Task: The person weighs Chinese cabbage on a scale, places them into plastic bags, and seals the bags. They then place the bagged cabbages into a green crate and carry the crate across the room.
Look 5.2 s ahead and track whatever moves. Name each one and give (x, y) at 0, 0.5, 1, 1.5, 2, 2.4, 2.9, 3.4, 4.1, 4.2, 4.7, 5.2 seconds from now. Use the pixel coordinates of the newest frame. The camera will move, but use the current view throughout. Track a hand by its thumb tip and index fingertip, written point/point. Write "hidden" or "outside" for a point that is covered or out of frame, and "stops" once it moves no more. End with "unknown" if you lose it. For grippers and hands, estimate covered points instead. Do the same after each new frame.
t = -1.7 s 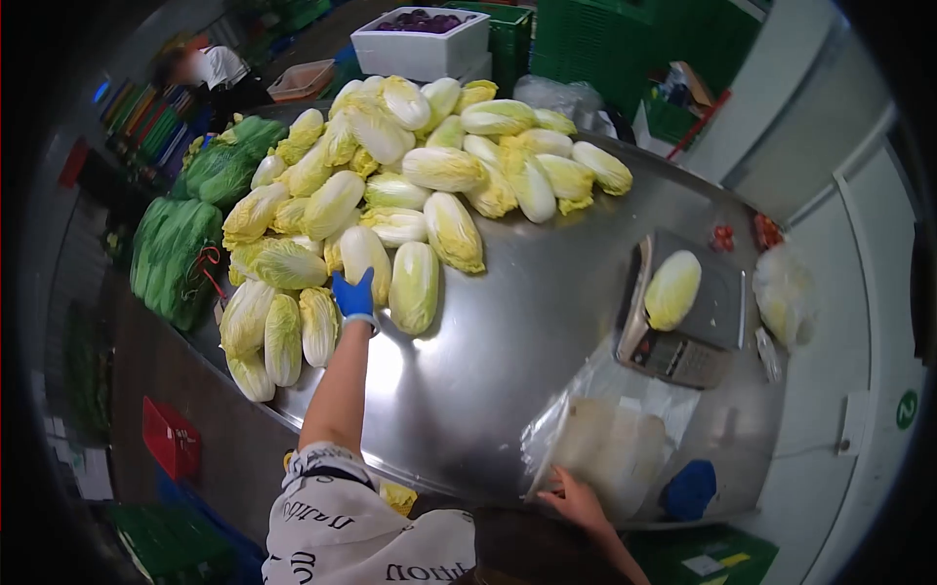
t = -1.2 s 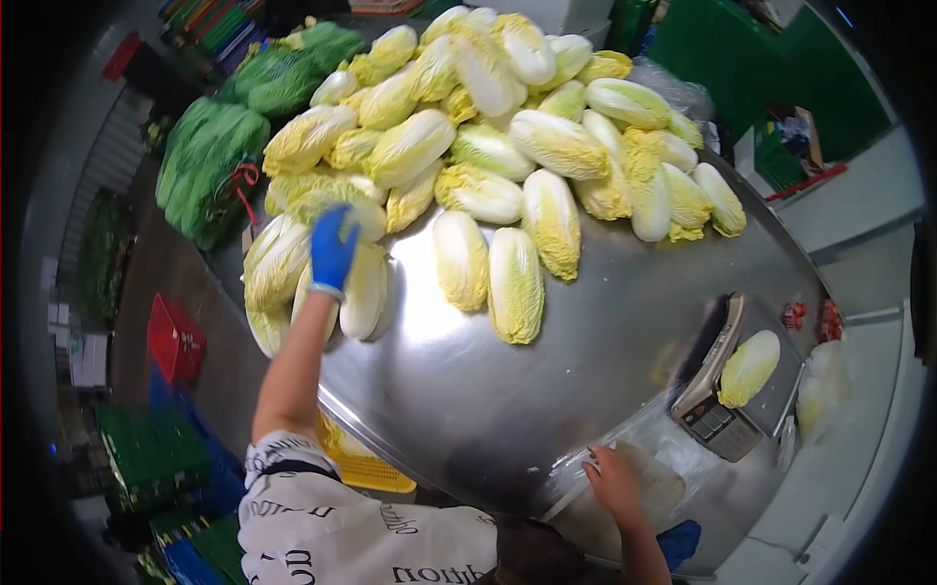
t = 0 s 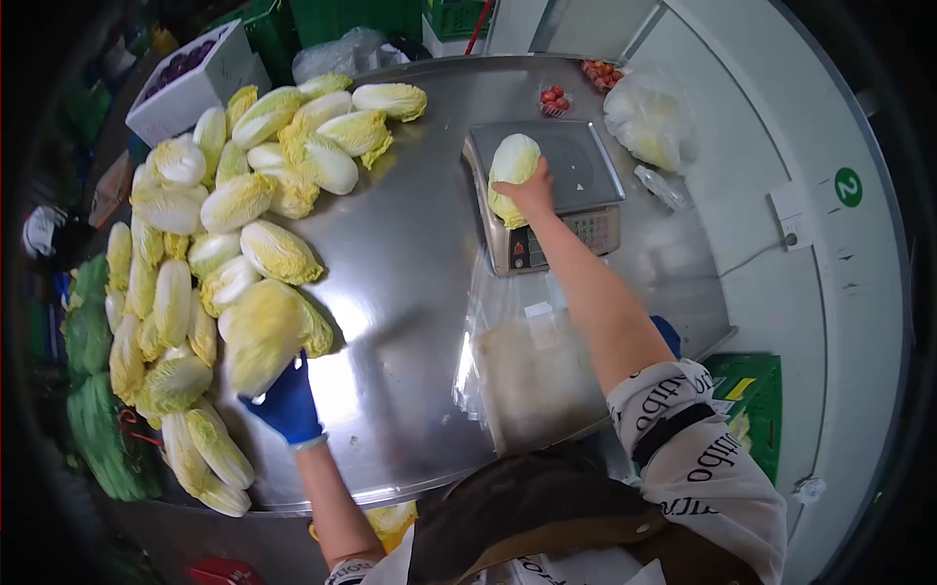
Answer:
large pale Chinese cabbage: (512, 177) (589, 332) (556, 367) (530, 410) (378, 566) outside (367, 556) outside (575, 372) (570, 371) (521, 386) (511, 433)
small yellow Chinese cabbage: (265, 336) (528, 376) (517, 380) (504, 368) (504, 368) (504, 368) (504, 368) (504, 368) (509, 380) (506, 377) (553, 363) (553, 363)
blemished cabbage leaf: hidden hidden hidden hidden (473, 468) outside outside outside hidden hidden hidden hidden
left hand: (238, 394)/(249, 344) (531, 346)/(523, 333) (527, 359)/(503, 345) (551, 439)/(515, 382) outside/(340, 535) outside/(315, 579) (362, 574)/(335, 548) outside (511, 389)/(478, 370) (513, 382)/(478, 362) (508, 378)/(501, 364) (464, 444)/(450, 424)
right hand: (498, 180)/(535, 162) (628, 343)/(602, 311) (550, 377)/(569, 336) (567, 440)/(548, 380) (466, 453)/(442, 440) outside/(363, 561) (387, 575)/(358, 546) (382, 577)/(347, 551) (578, 389)/(582, 352) (570, 387)/(578, 351) (525, 399)/(535, 354) (529, 451)/(497, 397)

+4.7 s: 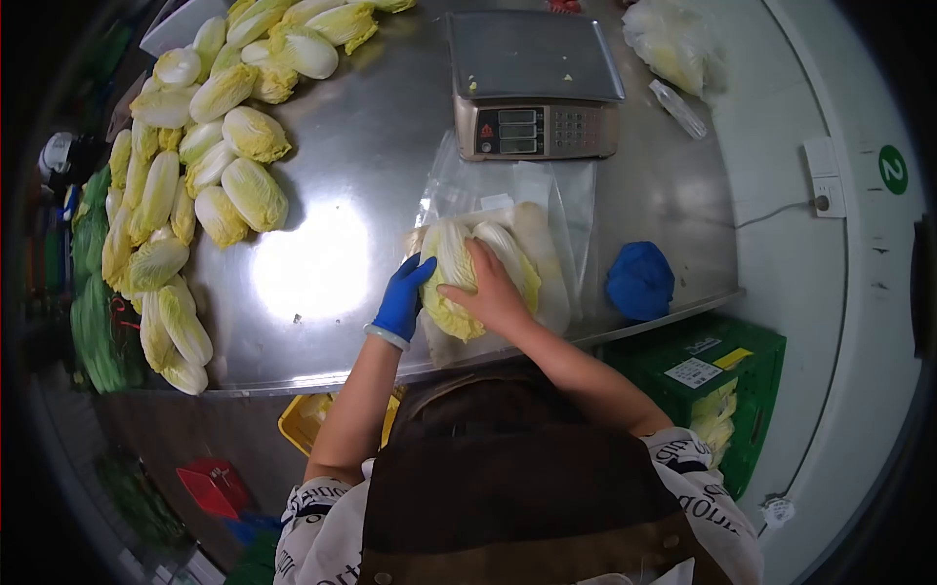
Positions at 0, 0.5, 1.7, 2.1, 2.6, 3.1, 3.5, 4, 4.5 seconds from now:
large pale Chinese cabbage: (452, 278) (423, 327) (416, 332) (455, 289) (459, 290) (511, 281) (566, 362) (580, 435) (584, 464)
small yellow Chinese cabbage: (511, 262) (511, 262) (511, 262) (503, 264) (506, 271) (518, 240) (567, 311) (575, 385) (571, 402)
translucent plastic wrapping sheet: (498, 281) (498, 281) (498, 281) (498, 281) (498, 285) (524, 283) (570, 366) (583, 424) (581, 441)
left hand: (432, 262)/(435, 250) (360, 325)/(363, 305) (387, 328)/(424, 310) (472, 279)/(431, 258) (426, 284)/(437, 281) (501, 292)/(501, 283) (565, 379)/(570, 354) (544, 310)/(540, 303) (506, 302)/(504, 293)
right hand: (448, 290)/(469, 240) (431, 350)/(409, 279) (441, 335)/(439, 280) (495, 288)/(521, 235) (524, 265)/(552, 245) (511, 279)/(530, 234) (580, 366)/(579, 324) (596, 433)/(591, 382) (594, 447)/(590, 382)

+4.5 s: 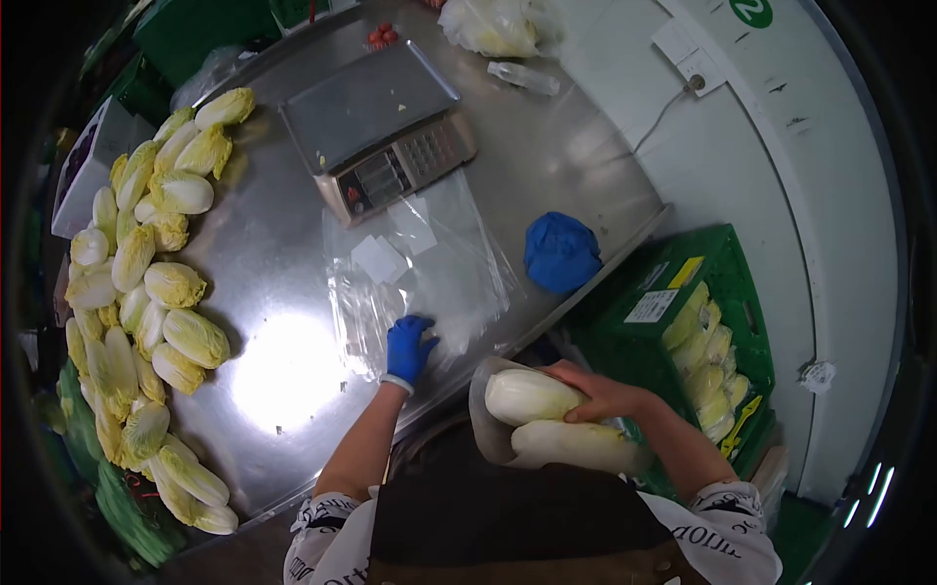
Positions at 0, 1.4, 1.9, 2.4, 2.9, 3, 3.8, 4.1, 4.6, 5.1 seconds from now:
large pale Chinese cabbage: (571, 446) (554, 413) (537, 400) (538, 401) (536, 388) (533, 396) (387, 332) (348, 402) (340, 417) (368, 402)
small yellow Chinese cabbage: (533, 396) hidden hidden hidden hidden hidden (402, 291) (364, 348) (358, 380) (376, 371)
translucent plastic wrapping sheet: (556, 427) (560, 410) (542, 396) (545, 396) (540, 387) (537, 394) (411, 311) (393, 372) (387, 383) (393, 399)
clear plastic bag: (403, 288) (405, 287) (404, 289) (406, 290) (413, 289) (418, 306) (339, 200) (312, 288) (345, 351) (373, 352)
left hand: (437, 334)/(432, 327) (441, 332)/(439, 331) (444, 351)/(446, 345) (432, 346)/(429, 344) (453, 348)/(453, 343) (476, 341)/(475, 337) (356, 282)/(358, 261) (301, 360)/(336, 344) (327, 426)/(350, 407) (342, 421)/(355, 423)
right hand: (568, 428)/(538, 371) (577, 404)/(543, 364) (575, 397)/(526, 345) (565, 393)/(522, 347) (554, 379)/(529, 339) (541, 385)/(523, 342) (412, 304)/(413, 242) (405, 310)/(407, 257) (419, 378)/(416, 371) (402, 406)/(403, 403)

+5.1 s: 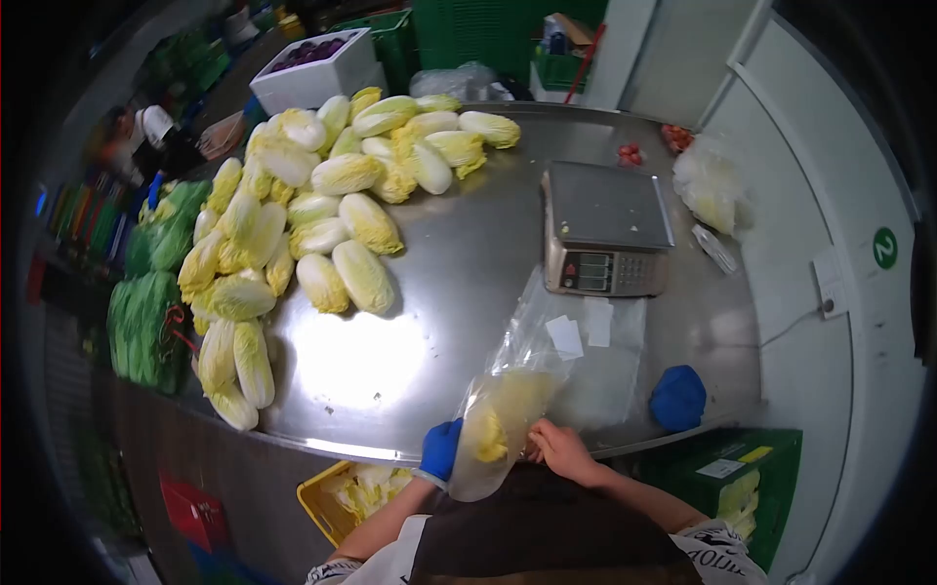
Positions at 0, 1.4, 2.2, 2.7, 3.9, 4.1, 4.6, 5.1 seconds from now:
large pale Chinese cabbage: (495, 420) (489, 428) (488, 474) (485, 464) (482, 460) (480, 459) (572, 433) (778, 500)
small yellow Chinese cabbage: (526, 401) (526, 424) (527, 467) (525, 456) (525, 450) (518, 443) (591, 466) (766, 494)
translucent plastic wrapping sheet: (501, 431) (606, 314) (626, 348) stops
clear plastic bag: (520, 388) (509, 420) (508, 490) (509, 482) (507, 456) (500, 453) (580, 453) (770, 496)
left hand: (457, 421)/(459, 430) (457, 426)/(474, 442) (458, 524)/(473, 520) (463, 515)/(470, 516) (459, 463)/(467, 465) (455, 461)/(458, 464) (529, 451)/(541, 417) (695, 512)/(705, 493)
right hand: (534, 436)/(534, 435) (564, 426)/(577, 400) (557, 536)/(547, 524) (529, 557)/(530, 552) (561, 447)/(568, 449) (528, 482)/(524, 458) (632, 465)/(632, 437) (764, 519)/(764, 504)

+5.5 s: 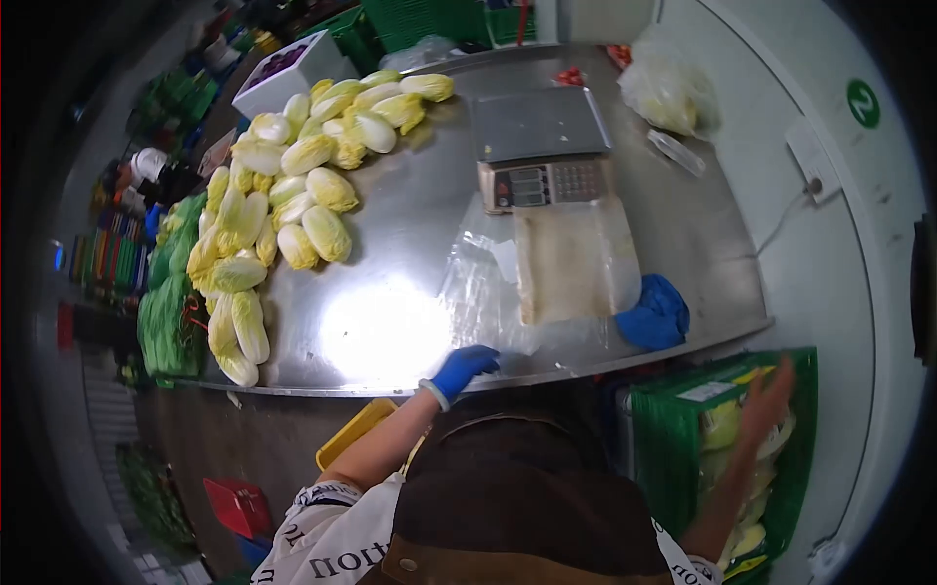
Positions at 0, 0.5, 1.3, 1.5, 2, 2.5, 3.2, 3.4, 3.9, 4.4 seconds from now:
translucent plastic wrapping sheet: (575, 260) (538, 256) (483, 290) (483, 290) (483, 290) (483, 290) (473, 292) (481, 294) (482, 304) (472, 306)
greenish Chinese cabbage: (326, 234) (324, 232) (479, 117) (504, 109) (507, 115) (507, 115) (499, 107) (498, 112) (451, 275) (466, 287)
yellow-tipped Chinese cabbage: (332, 189) (332, 189) (331, 191) (336, 196) (370, 223) (462, 253) (568, 120) stops
left hand: (488, 358)/(493, 351) (330, 240)/(327, 246) (330, 187)/(307, 200) (339, 184)/(306, 193) (342, 232)/(344, 223) (303, 274)/(288, 266) (409, 283)/(413, 290) (422, 295)/(421, 294) (425, 321)/(427, 297) (440, 288)/(441, 285)
right hand: (752, 374)/(774, 357) (468, 292)/(485, 265) (482, 147)/(494, 104) (510, 141)/(516, 100) (358, 241)/(386, 198) (482, 229)/(479, 210) (510, 141)/(519, 100) (506, 141)/(520, 101) (459, 320)/(466, 270) (466, 281)/(483, 272)

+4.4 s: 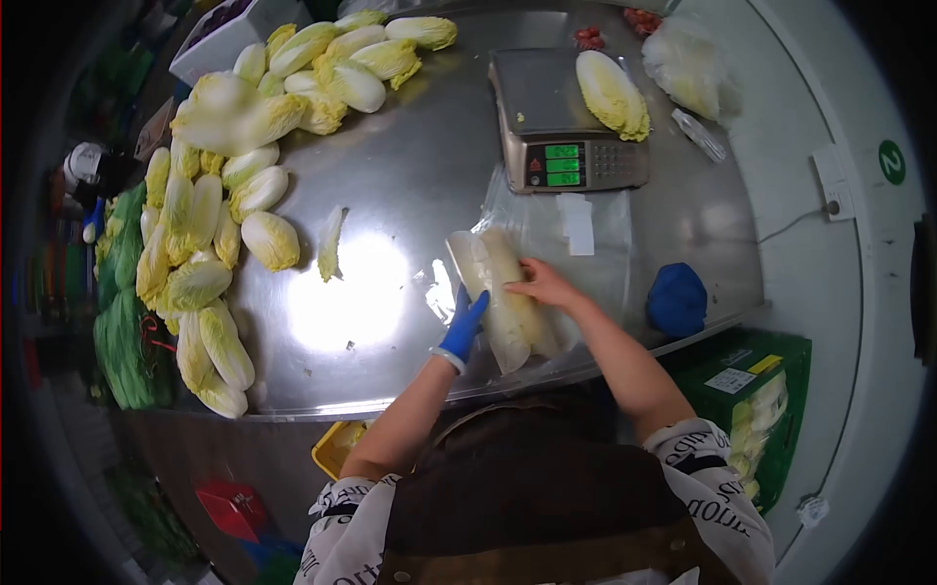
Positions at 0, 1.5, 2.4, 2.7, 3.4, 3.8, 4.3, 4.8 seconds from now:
translucent plastic wrapping sheet: (501, 300) (548, 335) (692, 225) (647, 233) stops
clear plastic bag: (571, 256) (540, 311) (517, 312) (515, 314) (502, 346) (500, 351) stops
greenish Chinese cabbage: (509, 290) (573, 329) (526, 366) (525, 369) (507, 375) (502, 371) (507, 381) (507, 377)
left hand: (481, 294)/(471, 282) (561, 357)/(559, 343) (469, 376)/(487, 383) (468, 366)/(488, 373) (477, 452)/(478, 439) (462, 437)/(479, 436) (472, 450)/(479, 440) (476, 386)/(476, 397)
right hand: (510, 282)/(519, 266) (586, 319)/(581, 307) (709, 384)/(730, 364) (564, 355)/(564, 333) (481, 467)/(485, 460) (606, 462)/(603, 454) (555, 434)/(547, 425) (545, 389)/(551, 386)

